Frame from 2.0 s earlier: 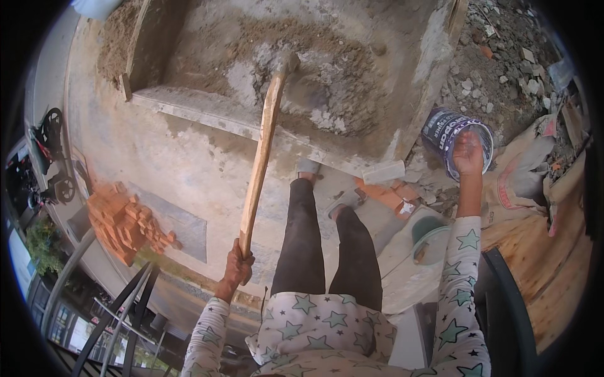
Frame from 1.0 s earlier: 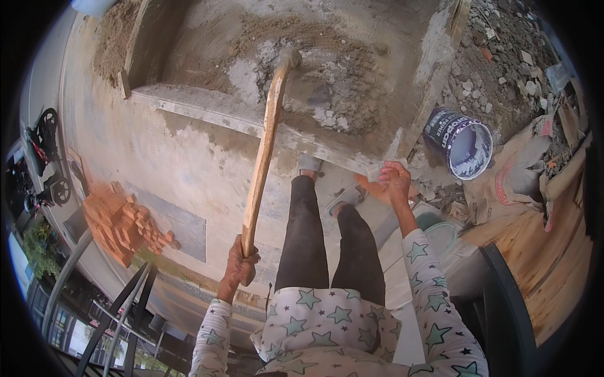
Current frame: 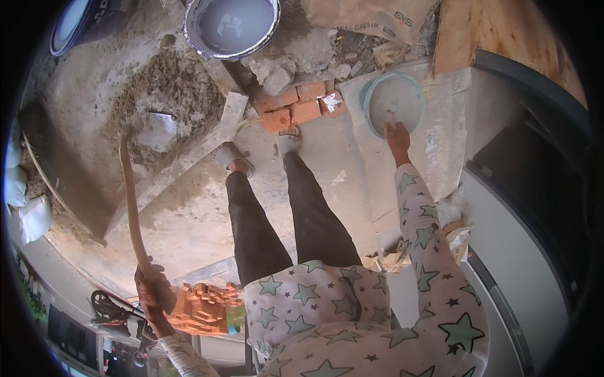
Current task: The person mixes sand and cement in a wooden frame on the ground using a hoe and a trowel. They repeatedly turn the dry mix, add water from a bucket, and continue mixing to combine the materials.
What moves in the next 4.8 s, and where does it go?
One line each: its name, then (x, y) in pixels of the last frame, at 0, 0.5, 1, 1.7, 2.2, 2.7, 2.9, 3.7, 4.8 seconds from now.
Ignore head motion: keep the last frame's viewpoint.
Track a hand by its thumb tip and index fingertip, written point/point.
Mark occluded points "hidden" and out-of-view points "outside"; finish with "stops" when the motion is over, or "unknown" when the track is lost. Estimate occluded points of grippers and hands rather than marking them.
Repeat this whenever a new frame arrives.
wooden-handled hoe: (130, 188) (131, 188) (129, 188) (129, 190) (129, 199) (125, 216) (116, 215) (91, 251) (159, 254)
metal trowel with wooden handle: (390, 115) (392, 115) (405, 132) (414, 106) (416, 103) (408, 104) (389, 121) (336, 143) (184, 130)
left hand: (155, 269)/(149, 257) (146, 265)/(143, 255) (139, 261)/(142, 253) (143, 261)/(142, 254) (149, 258)/(146, 249) (148, 255)/(146, 253) (135, 245)/(134, 244) (113, 305)/(121, 286) (191, 302)/(198, 285)
right hand: (388, 125)/(395, 127) (390, 123)/(394, 133) (404, 159)/(410, 151) (416, 135)/(423, 125) (418, 133)/(423, 122) (412, 135)/(417, 122) (396, 153)/(399, 142) (350, 181)/(348, 167) (212, 146)/(189, 128)

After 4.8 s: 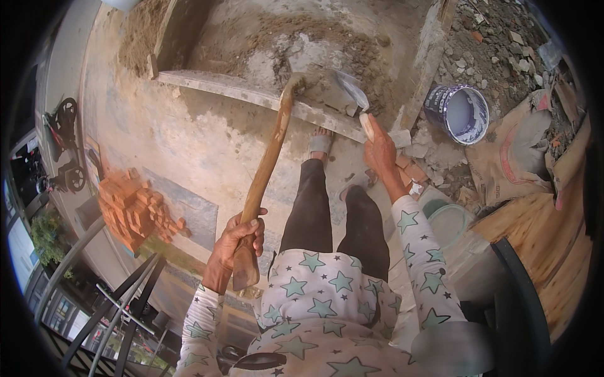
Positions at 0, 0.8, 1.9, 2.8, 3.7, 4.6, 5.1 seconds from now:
metal trowel with wooden handle: (361, 109) (348, 112) (343, 93) (337, 92) (336, 92) (312, 96) (336, 88)
left hand: (257, 221)/(265, 212) (260, 233)/(267, 220) (262, 235)/(269, 222) (261, 239)/(267, 224) (259, 235)/(268, 221) stops
right hand: (371, 141)/(373, 115) (362, 133)/(353, 112) (356, 119)/(348, 97) (350, 117)/(343, 96) (352, 115)/(341, 96) (323, 112)/(316, 98) (348, 100)/(342, 86)

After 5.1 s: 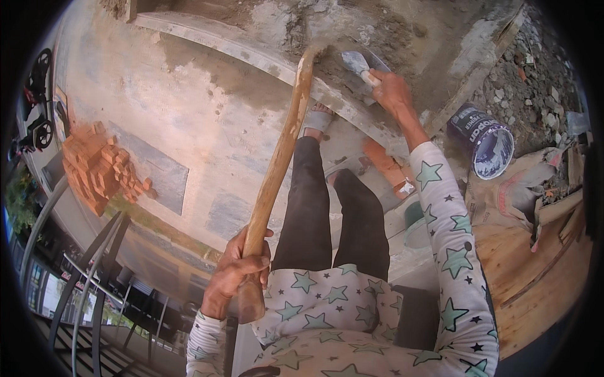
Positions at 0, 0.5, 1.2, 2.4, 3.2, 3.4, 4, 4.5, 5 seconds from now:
wooden-handled hoe: (285, 146) (292, 140) (294, 140) hidden hidden (295, 132) stops
metal trowel with wooden handle: (363, 71) (349, 66) (359, 71) (355, 79) (358, 61) (359, 62) (350, 49) (337, 38) (338, 54)
left hand: (267, 262)/(271, 234) (278, 261)/(278, 234) (281, 260)/(281, 234) unknown
right hand: (375, 89)/(371, 71) (355, 89)/(354, 75) (373, 103)/(366, 79) (369, 102)/(363, 81) (364, 93)/(364, 67) (364, 89)/(367, 67) (361, 79)/(354, 54) (350, 56)/(337, 39) (348, 88)/(344, 59)

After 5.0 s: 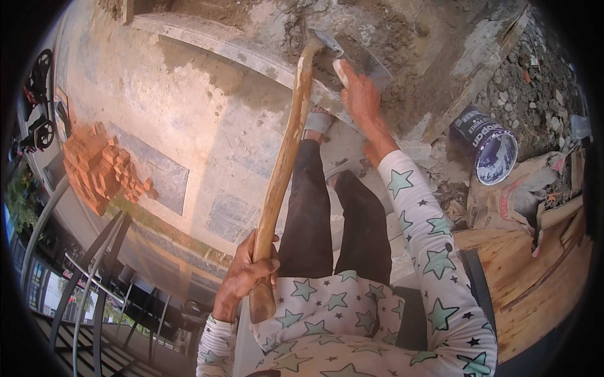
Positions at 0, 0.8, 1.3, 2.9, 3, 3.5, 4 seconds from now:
wooden-handled hoe: (292, 139) (293, 141) (307, 118) (325, 118) stops
metal trowel with wooden handle: (337, 55) (347, 47) (414, 130) (426, 61) (423, 60) (417, 63) (415, 47)
left hand: (277, 264)/(276, 241) (281, 261)/(278, 237) (274, 254)/(262, 223) (259, 269)/(249, 242) stops
right hand: (347, 89)/(343, 60) (357, 80)/(353, 54) (402, 163)/(421, 142) (437, 110)/(435, 78) (433, 112)/(430, 79) (416, 115)/(425, 79) (443, 101)/(432, 63)

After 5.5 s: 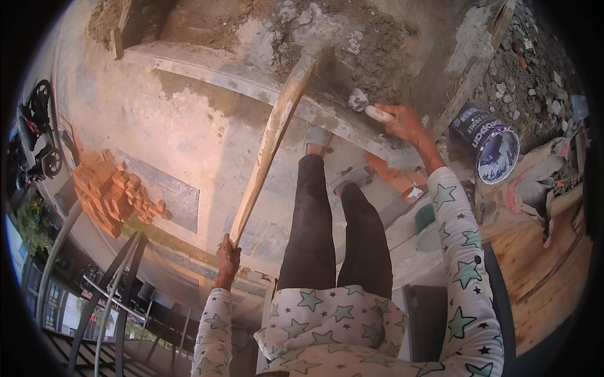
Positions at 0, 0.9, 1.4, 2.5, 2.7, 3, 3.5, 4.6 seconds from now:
wooden-handled hoe: (278, 121) (261, 118) (256, 125) (273, 118) (269, 122) (273, 124) (269, 125) (280, 124)
metal trowel with wooden handle: (365, 107) (363, 87) (356, 96) (373, 84) (364, 92) (367, 110) (365, 99) (387, 113)
left hand: (239, 249)/(228, 235) (245, 224)/(236, 218) (261, 176)/(251, 176) (281, 159)/(273, 158) (281, 161)/(275, 159) (283, 161)/(276, 159) (281, 163)/(274, 159) (288, 161)/(280, 158)
right hand: (389, 126)/(377, 105) (392, 120)/(381, 91) (380, 131)/(370, 99) (400, 127)/(391, 92) (389, 131)/(378, 99) (387, 136)/(373, 113) (391, 137)/(381, 106) (398, 152)/(399, 123)

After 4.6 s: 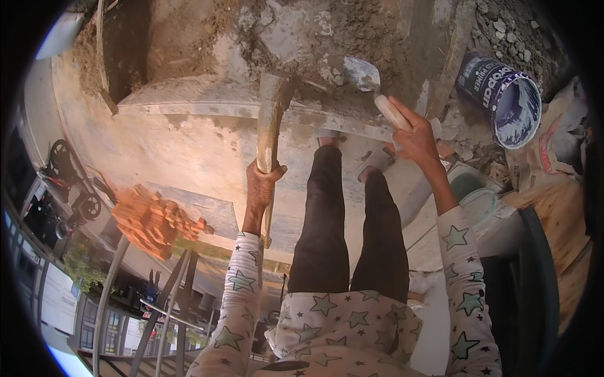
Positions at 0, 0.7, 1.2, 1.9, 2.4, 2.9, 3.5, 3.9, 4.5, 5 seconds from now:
wooden-handled hoe: (268, 134) (275, 156) (281, 159) (287, 159) (285, 157) (280, 154) (261, 126) (222, 114) (206, 119) (225, 83)
metal trowel with wooden handle: (375, 90) (320, 112) (311, 98) (321, 88) (324, 83) (349, 94) (374, 88) (354, 102) (351, 112) (372, 91)
left hand: (286, 168)/(278, 167) (295, 182)/(291, 179) (298, 182)/(293, 180) (300, 181)/(295, 178) (299, 182)/(293, 177) (297, 180)/(293, 176) (279, 166)/(274, 161) (246, 151)/(244, 149) (230, 141)/(231, 138) (251, 107)/(250, 103)
right hand: (398, 132)/(392, 99) (386, 143)/(349, 110) (364, 122)/(329, 94) (366, 109)/(337, 88) (355, 98)/(333, 80) (379, 116)/(361, 92) (395, 126)/(390, 95) (366, 136)/(366, 105) (381, 152)/(367, 117) (400, 130)/(381, 96)

